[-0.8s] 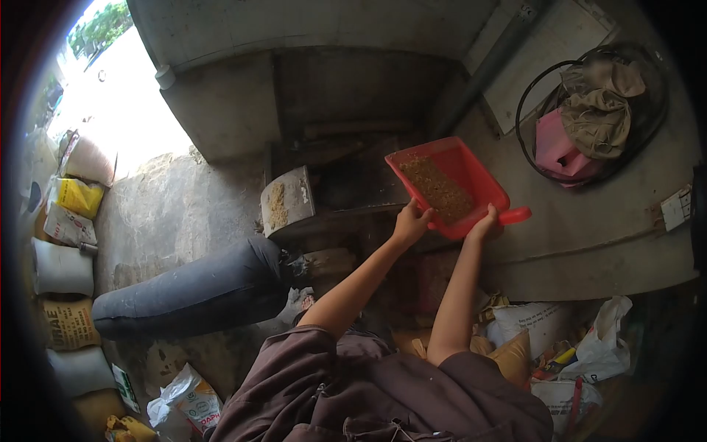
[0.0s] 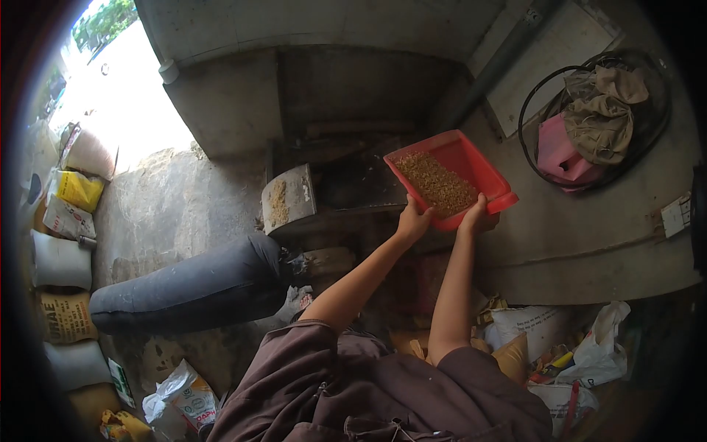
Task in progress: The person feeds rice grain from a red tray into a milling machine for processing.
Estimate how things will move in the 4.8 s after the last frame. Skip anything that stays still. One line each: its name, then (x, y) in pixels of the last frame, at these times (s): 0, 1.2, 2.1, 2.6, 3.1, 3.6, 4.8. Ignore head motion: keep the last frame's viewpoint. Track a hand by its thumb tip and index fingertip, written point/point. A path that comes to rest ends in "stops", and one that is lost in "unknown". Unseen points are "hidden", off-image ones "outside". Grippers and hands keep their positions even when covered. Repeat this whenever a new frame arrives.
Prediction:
left hand: (434, 210)/(408, 194) (430, 208)/(420, 204) (431, 212)/(415, 198) (431, 211)/(420, 205) stops

